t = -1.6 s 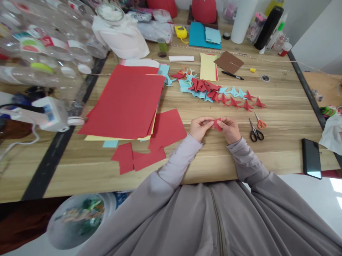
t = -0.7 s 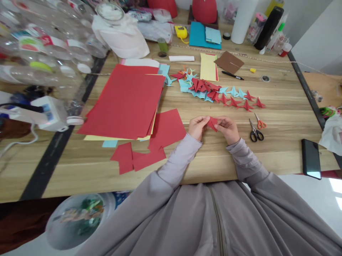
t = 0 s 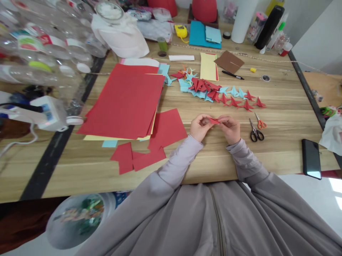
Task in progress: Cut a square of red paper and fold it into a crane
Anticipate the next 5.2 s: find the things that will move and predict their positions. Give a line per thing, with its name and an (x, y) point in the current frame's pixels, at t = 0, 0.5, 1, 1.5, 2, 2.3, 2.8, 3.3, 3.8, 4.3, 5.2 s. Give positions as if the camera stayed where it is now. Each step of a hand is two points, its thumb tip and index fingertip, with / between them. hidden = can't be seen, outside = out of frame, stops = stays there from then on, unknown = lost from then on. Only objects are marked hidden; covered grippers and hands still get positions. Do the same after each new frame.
left hand: (216, 122)/(211, 119) (217, 123)/(212, 119) (214, 120)/(212, 118) (214, 122)/(214, 120) (215, 124)/(215, 122) (214, 123)/(215, 119) (213, 121)/(211, 116) (219, 128)/(213, 116) (215, 129)/(216, 120) (212, 129)/(216, 120) (212, 126)/(215, 122)

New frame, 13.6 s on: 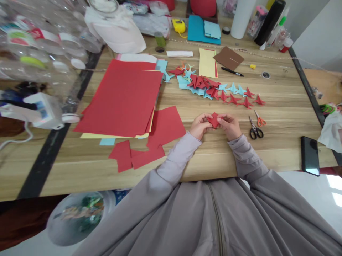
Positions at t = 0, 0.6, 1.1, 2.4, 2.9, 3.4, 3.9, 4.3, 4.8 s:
folded red paper: (214, 121) (215, 119) (214, 119) (214, 126) (215, 125) (213, 127) (212, 128) (213, 127) (212, 125)
left hand: (213, 125)/(211, 118) (214, 119)/(213, 114) (214, 121)/(214, 118) (214, 121)/(214, 120) (215, 121)/(213, 121) (216, 122)/(217, 121) (213, 117)/(215, 119) (215, 120)/(214, 118) (209, 113)/(212, 116)
right hand: (218, 119)/(218, 118) (216, 121)/(217, 112) (217, 121)/(219, 117) (215, 122)/(215, 122) (217, 121)/(215, 121) (215, 125)/(215, 126) (214, 126)/(216, 128) (213, 125)/(217, 127) (211, 124)/(215, 126)

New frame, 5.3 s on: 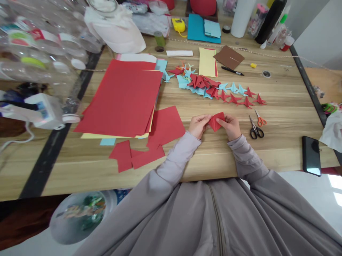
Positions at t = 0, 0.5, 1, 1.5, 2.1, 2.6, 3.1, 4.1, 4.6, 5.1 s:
folded red paper: (216, 122) (217, 123) (216, 123) (217, 124) (214, 128) (214, 130) (212, 131) (214, 128) (212, 132) (216, 125)
left hand: (212, 116)/(212, 117) (215, 118)/(214, 118) (215, 119)/(212, 118) (215, 120)/(214, 118) (217, 123)/(217, 120) (218, 124)/(215, 122) (216, 121)/(212, 125) (215, 120)/(216, 119) (212, 118)/(212, 119) (214, 124)/(214, 117)
right hand: (216, 119)/(217, 119) (216, 120)/(217, 120) (214, 121)/(216, 120) (214, 122)/(217, 119) (211, 126)/(215, 125) (209, 129)/(211, 127) (208, 131)/(211, 129) (211, 127)/(214, 126) (209, 130)/(212, 128) (213, 123)/(217, 122)

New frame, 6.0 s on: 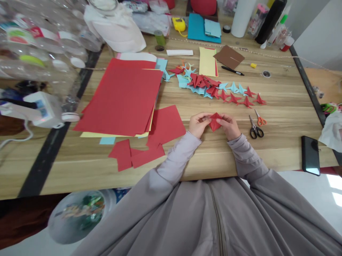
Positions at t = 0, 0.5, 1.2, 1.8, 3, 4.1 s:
folded red paper: (215, 122) (213, 119) (213, 121) (214, 122) (216, 128) (215, 128)
left hand: (213, 119)/(213, 115) (211, 117)/(209, 113) (214, 119)/(211, 116) (214, 119)/(212, 116) (214, 122)/(215, 122) (211, 119)/(213, 120)
right hand: (217, 119)/(217, 119) (219, 117)/(216, 119) (214, 121)/(215, 123) (215, 120)/(217, 123) (216, 127)/(218, 127) (216, 127)/(216, 128)

